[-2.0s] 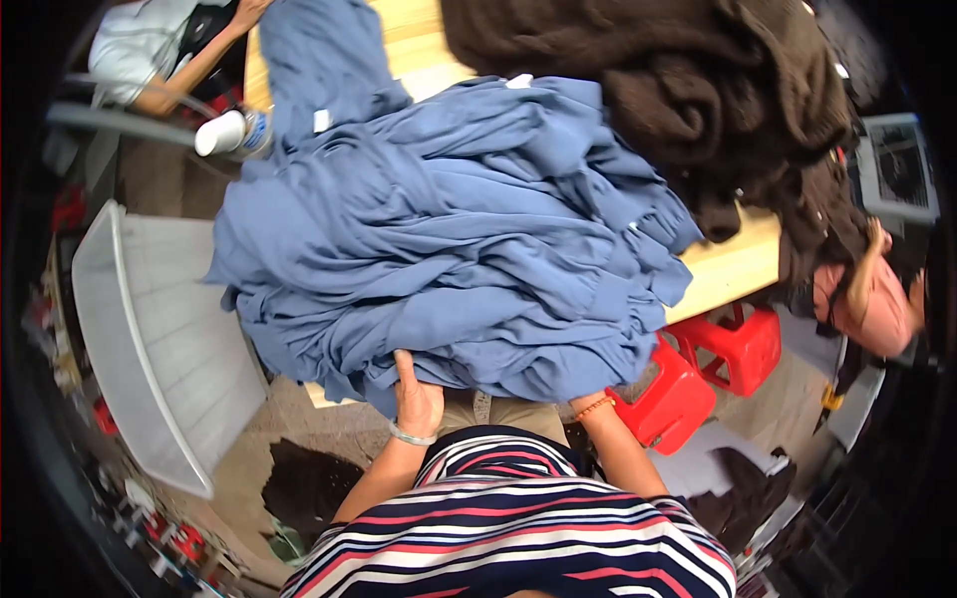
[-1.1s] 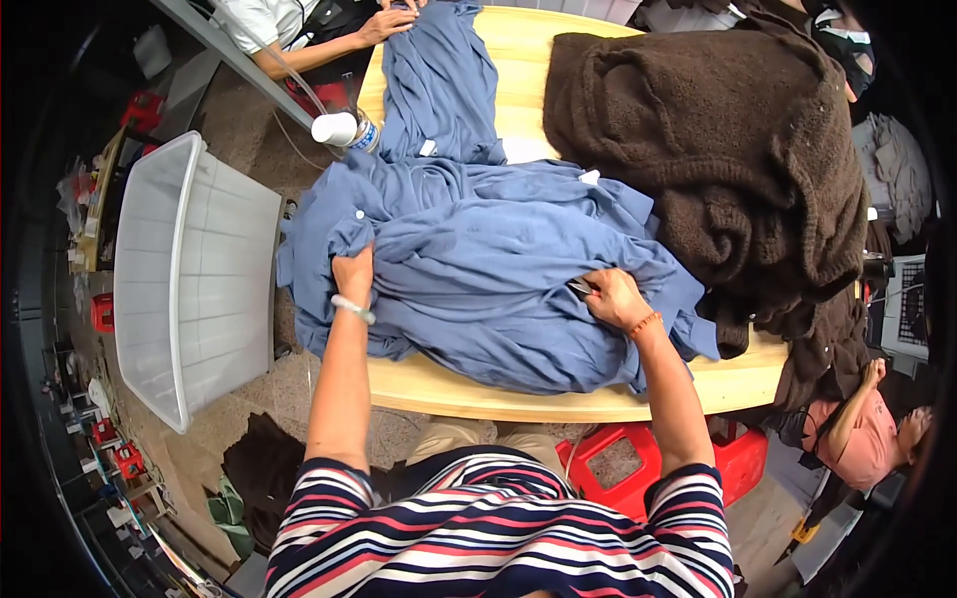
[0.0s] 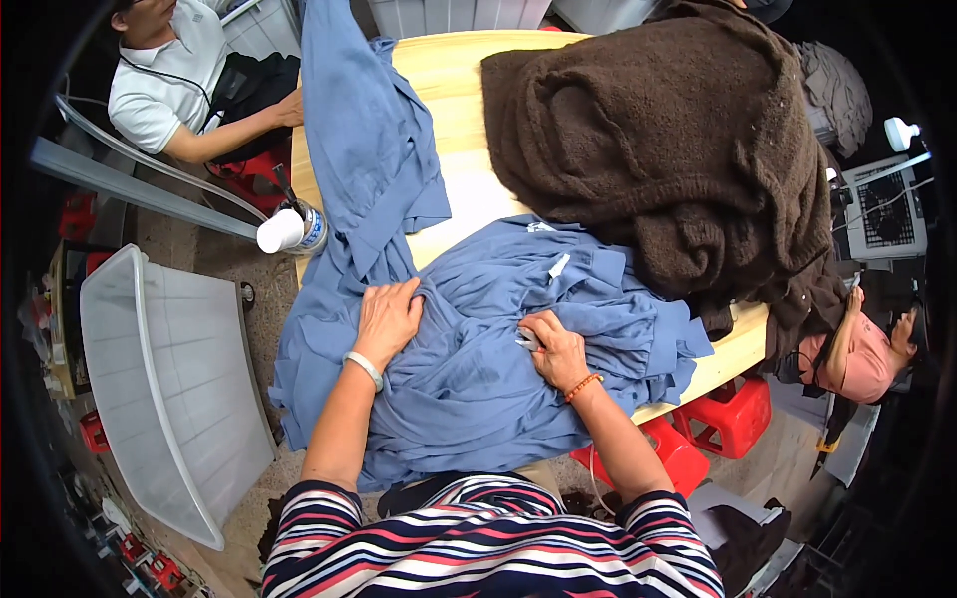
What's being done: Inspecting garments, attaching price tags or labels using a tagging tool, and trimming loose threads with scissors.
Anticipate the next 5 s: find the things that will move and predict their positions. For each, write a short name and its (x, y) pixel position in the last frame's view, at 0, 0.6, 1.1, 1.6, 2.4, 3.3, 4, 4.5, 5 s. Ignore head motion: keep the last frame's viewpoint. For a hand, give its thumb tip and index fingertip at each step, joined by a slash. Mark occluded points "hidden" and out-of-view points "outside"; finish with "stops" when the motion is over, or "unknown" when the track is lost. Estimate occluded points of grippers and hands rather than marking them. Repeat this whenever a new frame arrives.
pile of blue garments: (478, 351) (516, 348) stops
small orange thread snips: (528, 341) (525, 342) (511, 341) (652, 459) (662, 492) (664, 458) (643, 427) (413, 367) hidden
pink air blow gun with metal nozzle: hidden hidden hidden (667, 498) (667, 498) (667, 498) (666, 500) (787, 418) (756, 379)
left hand: (420, 296)/(415, 277) (397, 246)/(377, 218) (379, 270)/(376, 261) (548, 334)/(563, 309) (590, 379)/(621, 340) (661, 470)/(663, 454) (641, 440)/(639, 430) (420, 372)/(415, 358) (277, 200)/(270, 199)
right hand: (535, 342)/(526, 326) (534, 344)/(525, 327) (521, 345)/(519, 330) (650, 455)/(652, 456) (659, 491)/(665, 493) (668, 469)/(669, 466) (659, 487)/(649, 493) (773, 423)/(763, 421) (740, 392)/(733, 405)

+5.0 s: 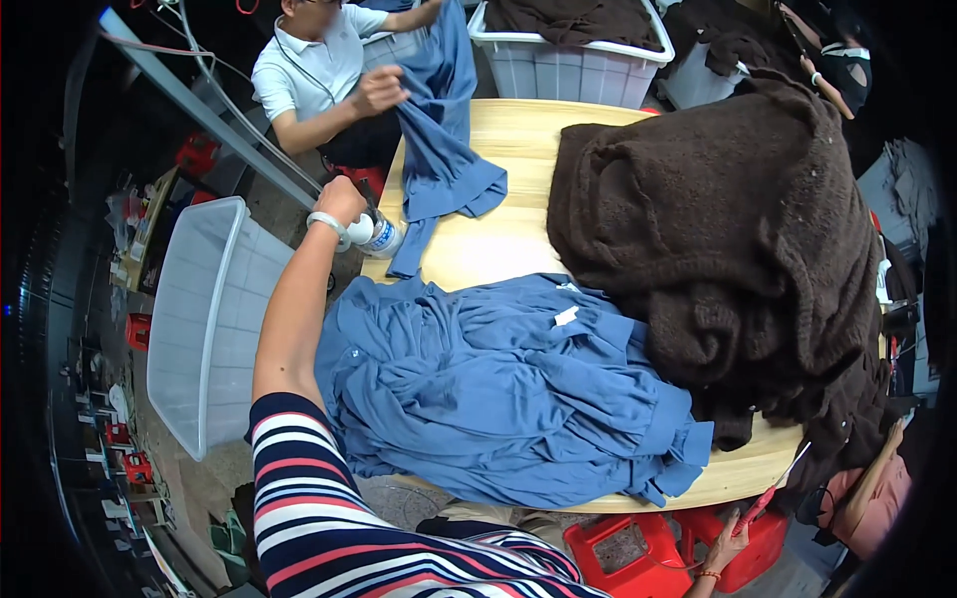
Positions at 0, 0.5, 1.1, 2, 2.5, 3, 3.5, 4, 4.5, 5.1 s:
pink air blow gun with metal nozzle: (763, 501) (770, 505) (785, 534) (823, 484) (806, 495) (806, 492) (826, 472) (817, 468) (817, 467) (823, 453)
dark brown knit cardigan: hidden hidden hidden (838, 403) (822, 351) (830, 344) (849, 347) (846, 335) stops
left hand: (355, 204)/(351, 202) (369, 205)/(363, 198) (367, 202)/(361, 200) (755, 449)/(786, 438) (770, 381)/(774, 379) (815, 349)/(800, 325) (817, 392)/(816, 371) (810, 388)/(807, 390) (808, 392)/(806, 390) (804, 380)/(801, 382)
right hand: (740, 511)/(729, 523) (746, 510)/(734, 520) (763, 531)/(751, 540) (807, 495)/(807, 495) (792, 506)/(794, 509) (793, 504)/(797, 503) (811, 482)/(821, 482) (809, 481)/(811, 481) (808, 479)/(810, 479) (812, 467)/(812, 471)

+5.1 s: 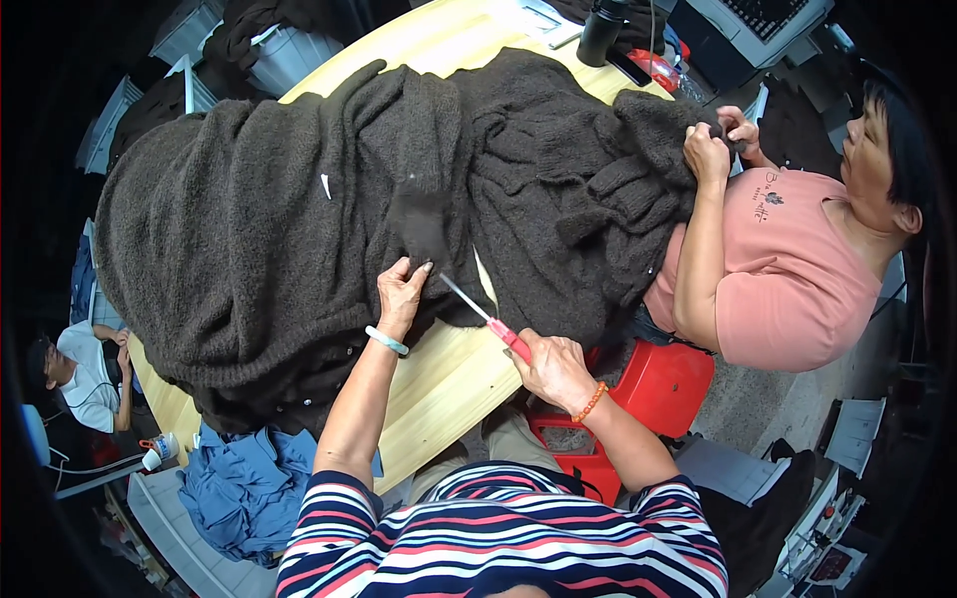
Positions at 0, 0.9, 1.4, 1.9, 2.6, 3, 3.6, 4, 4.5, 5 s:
pink air blow gun with metal nozzle: (502, 332) (499, 298) (504, 288) (517, 253) (508, 259) (537, 256) (564, 282) (575, 291) (563, 308) (520, 320)
dark brown knit cardigan: (416, 187) (417, 162) (419, 163) (423, 152) (431, 164) (432, 159) (447, 158) (368, 140) (385, 149) (376, 169)
left hand: (427, 266)/(425, 271) (431, 227)/(431, 225) (443, 194)/(423, 184) (455, 175)/(449, 180) (452, 197)/(440, 209) (445, 203)/(431, 190) (459, 164)/(478, 160) (234, 183)/(233, 189) (424, 242)/(427, 237) (410, 284)/(370, 288)
right hand: (516, 349)/(530, 348) (510, 314)/(522, 308) (515, 308)/(520, 294) (523, 275)/(533, 266) (518, 279)/(529, 276) (540, 275)/(549, 267) (560, 298)/(567, 291) (572, 308)/(580, 300) (565, 325)/(572, 313) (536, 337)/(540, 326)

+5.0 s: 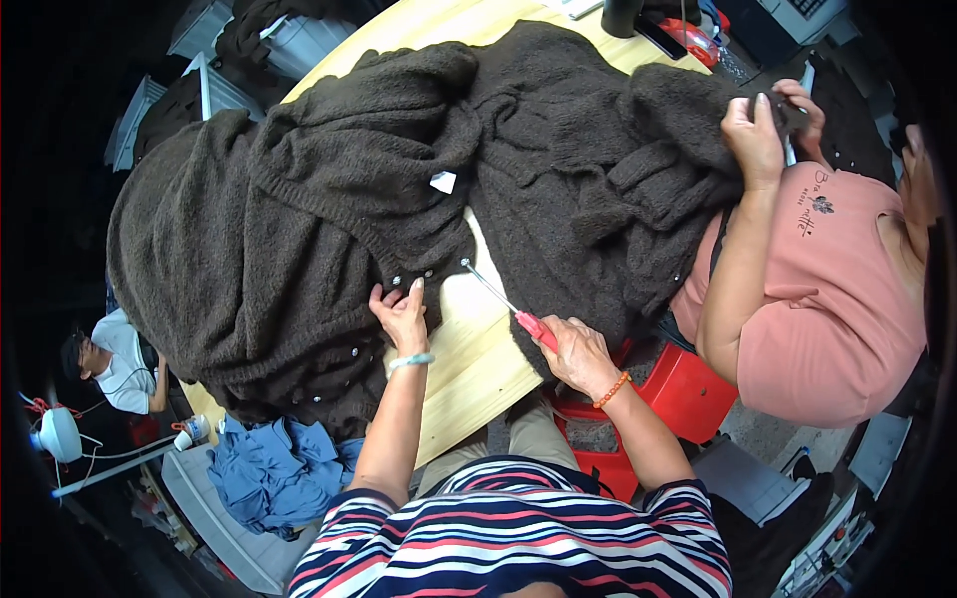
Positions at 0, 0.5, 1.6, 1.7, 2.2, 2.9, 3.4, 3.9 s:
pink air blow gun with metal nozzle: (528, 323) (489, 337) (528, 321) (535, 322) (547, 318) (545, 327) (543, 305) (550, 310)
dark brown knit cardigan: (374, 164) (373, 159) (380, 151) (381, 148) (379, 148) (399, 148) (389, 125) (396, 105)
left hand: (418, 280)/(380, 283) (395, 270)/(399, 268) (442, 259)/(440, 259) (470, 259)/(455, 257) (483, 265)/(471, 274) (447, 249)/(419, 249) (422, 191)/(410, 191) (431, 104)/(431, 118)
right hand: (544, 342)/(550, 330) (504, 357)/(513, 346) (538, 341)/(547, 331) (544, 339)/(553, 328) (558, 336)/(568, 332) (553, 343)/(560, 334) (546, 323)/(558, 316) (552, 325)/(561, 316)

